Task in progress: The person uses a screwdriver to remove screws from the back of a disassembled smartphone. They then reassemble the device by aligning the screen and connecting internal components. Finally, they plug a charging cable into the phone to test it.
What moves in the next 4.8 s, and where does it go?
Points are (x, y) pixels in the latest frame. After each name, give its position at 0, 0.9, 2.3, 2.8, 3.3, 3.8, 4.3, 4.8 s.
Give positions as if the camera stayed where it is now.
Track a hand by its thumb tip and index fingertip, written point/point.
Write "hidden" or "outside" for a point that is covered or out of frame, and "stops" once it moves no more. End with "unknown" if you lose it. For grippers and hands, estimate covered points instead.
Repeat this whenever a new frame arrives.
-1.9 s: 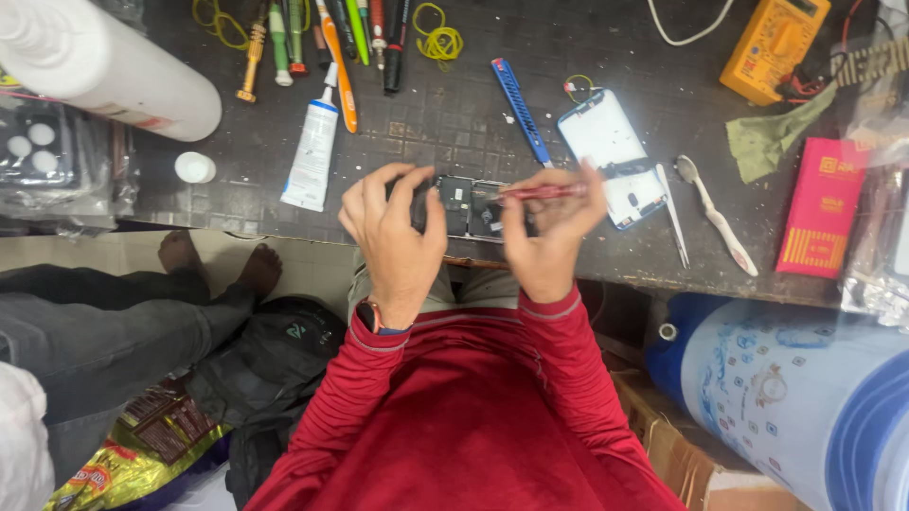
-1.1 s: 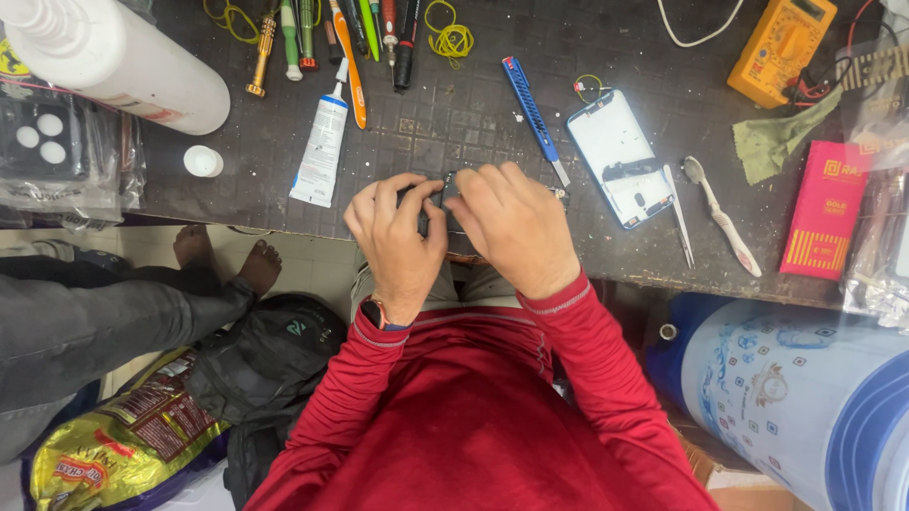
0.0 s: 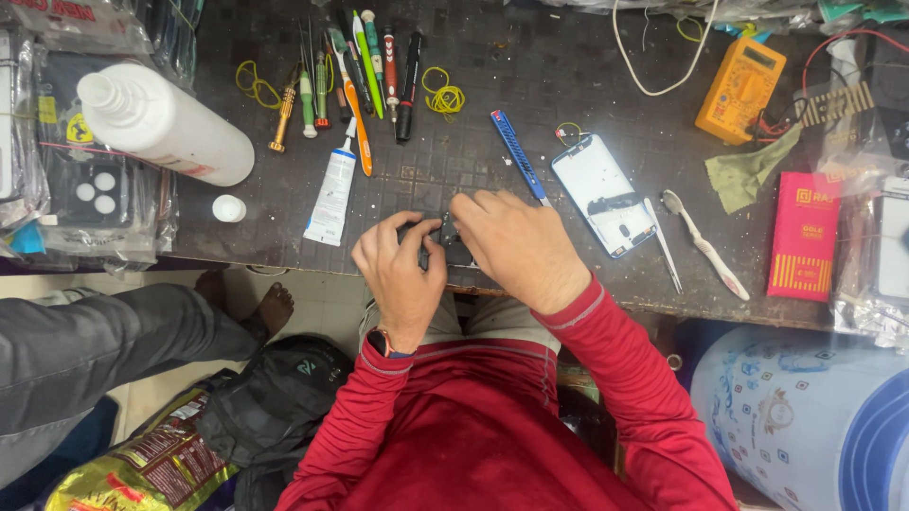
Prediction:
red precision screwdriver: hidden hidden (502, 227) (500, 227) (481, 238) hidden hidden hidden
left hand: (428, 241)/(432, 224) (438, 231)/(443, 213) (458, 254)/(451, 251) (438, 256)/(434, 254) (437, 258)/(435, 254) (430, 260)/(428, 258) (552, 172)/(550, 169) (508, 158)/(507, 148)
right hand: (463, 228)/(465, 215) (487, 219)/(477, 203) (510, 217)/(521, 210) (484, 233)/(519, 199) (466, 240)/(483, 221) (437, 258)/(436, 242) (426, 257)/(432, 241) (411, 255)/(411, 231)

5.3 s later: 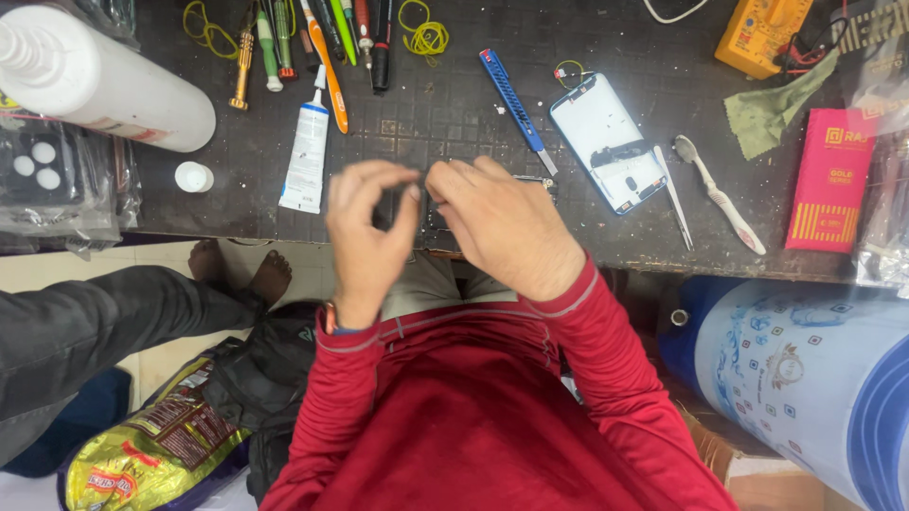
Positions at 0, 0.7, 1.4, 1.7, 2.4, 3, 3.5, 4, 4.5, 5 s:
red precision screwdriver: hidden hidden hidden hidden (589, 174) (646, 200) (476, 181) (450, 187) (436, 176) hidden
left hand: (415, 191)/(412, 175) (425, 227)/(423, 200) (425, 226)/(425, 198) (426, 226)/(426, 198) (497, 217)/(490, 211) (547, 168)/(550, 140) (422, 216)/(406, 196) (429, 217)/(411, 198) stops
right hand: (442, 211)/(444, 195) (443, 216)/(435, 187) (458, 218)/(435, 193) (445, 201)/(451, 185) (603, 172)/(622, 164) (630, 195)/(692, 178) (456, 190)/(500, 151) (439, 193)/(457, 164) (429, 189)/(428, 156) (425, 217)/(415, 195)

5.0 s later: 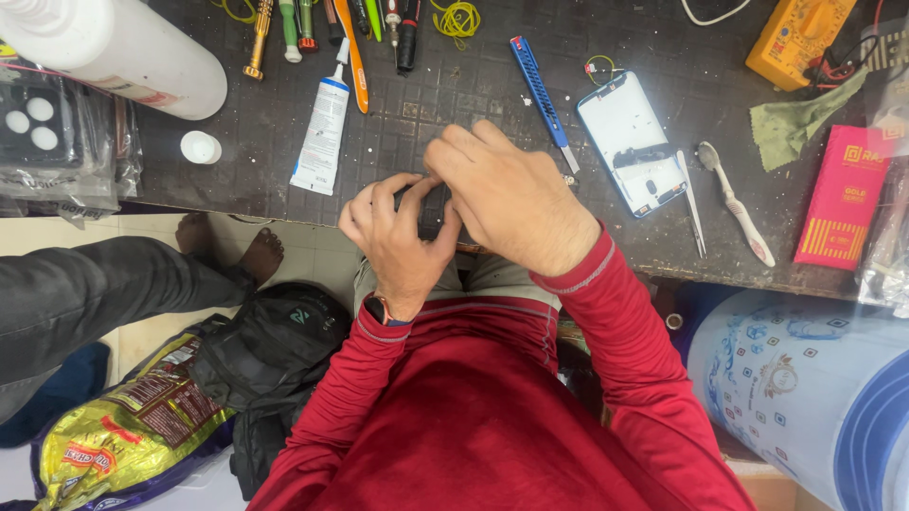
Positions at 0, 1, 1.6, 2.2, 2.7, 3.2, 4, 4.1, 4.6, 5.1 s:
red precision screwdriver: hidden hidden hidden (465, 171) (496, 177) (526, 183) (674, 224) (670, 222) (529, 170) (504, 151)
left hand: (450, 203)/(435, 181) (452, 204)/(434, 183) (454, 205)/(439, 183) (454, 206)/(439, 185) (455, 206)/(439, 184) (470, 203)/(470, 193) (601, 163)/(619, 133) (570, 168)/(581, 139) (452, 206)/(439, 168) (465, 202)/(444, 165)
right hand: (454, 195)/(447, 171) (460, 179)/(461, 154) (463, 178)/(465, 162) (472, 178)/(464, 153) (482, 181)/(470, 170) (532, 186)/(542, 165) (696, 235)/(695, 222) (693, 232)/(692, 220) (503, 178)/(574, 141) (480, 166)/(531, 123)

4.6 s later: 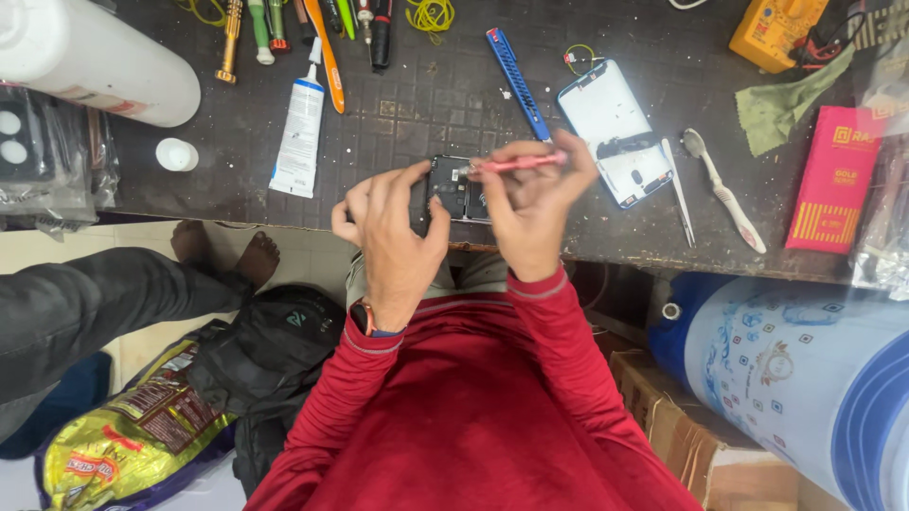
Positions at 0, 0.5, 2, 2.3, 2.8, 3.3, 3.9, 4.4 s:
red precision screwdriver: (513, 165) (487, 146) hidden hidden hidden hidden (451, 148) hidden
left hand: (437, 204)/(421, 166) (449, 199)/(426, 162) stops
right hand: (487, 174)/(557, 132) (464, 162)/(512, 116) (436, 151)/(440, 127) (443, 157)/(439, 130) (445, 145)/(455, 111) (449, 140)/(454, 114) (465, 151)/(453, 127) (457, 152)/(461, 126)

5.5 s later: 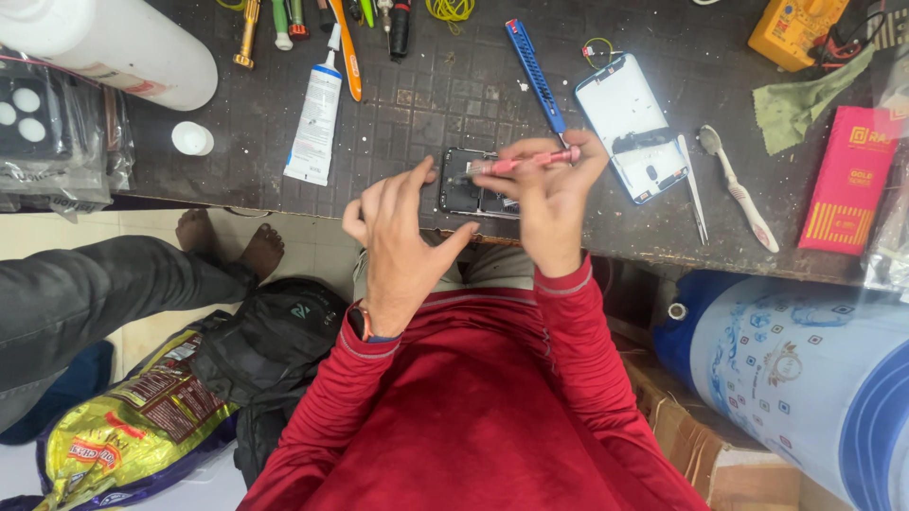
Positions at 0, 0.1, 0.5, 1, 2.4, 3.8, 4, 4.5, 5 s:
red precision screwdriver: (524, 163) (514, 175) (495, 188) hidden hidden hidden hidden (485, 181) (640, 206)
left hand: (470, 227)/(426, 161) (467, 229)/(428, 174) (466, 227)/(434, 183) (458, 229)/(435, 182) (456, 220)/(436, 175) (474, 217)/(444, 176) (474, 218)/(442, 177) (460, 205)/(448, 182) (533, 198)/(536, 185)
right hand: (526, 162)/(559, 135) (493, 184)/(546, 141) (471, 201)/(510, 160) (442, 220)/(456, 198) (447, 216)/(449, 184) (462, 196)/(467, 168) (462, 193)/(470, 171) (504, 185)/(503, 167) (665, 210)/(679, 193)

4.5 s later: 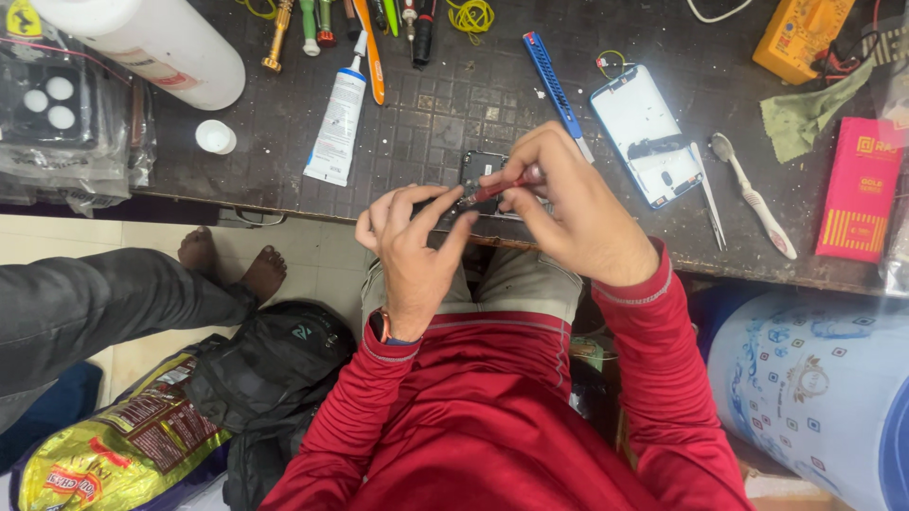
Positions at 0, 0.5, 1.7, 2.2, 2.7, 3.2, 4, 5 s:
red precision screwdriver: (497, 187) (642, 217) (552, 150) (516, 134) (472, 132) (475, 133) (480, 134) (574, 152)
left hand: (471, 215)/(460, 192) (541, 206)/(544, 194) (485, 208)/(444, 181) (484, 207)/(448, 186) (484, 207)/(449, 184) (485, 206)/(449, 183) (486, 204)/(450, 183) (495, 170)/(465, 133)
right hand: (514, 192)/(514, 173) (666, 220)/(679, 205) (515, 157)/(593, 116) (486, 145)/(536, 99) (462, 143)/(472, 112) (477, 140)/(468, 116) (483, 125)/(482, 109) (591, 143)/(598, 134)

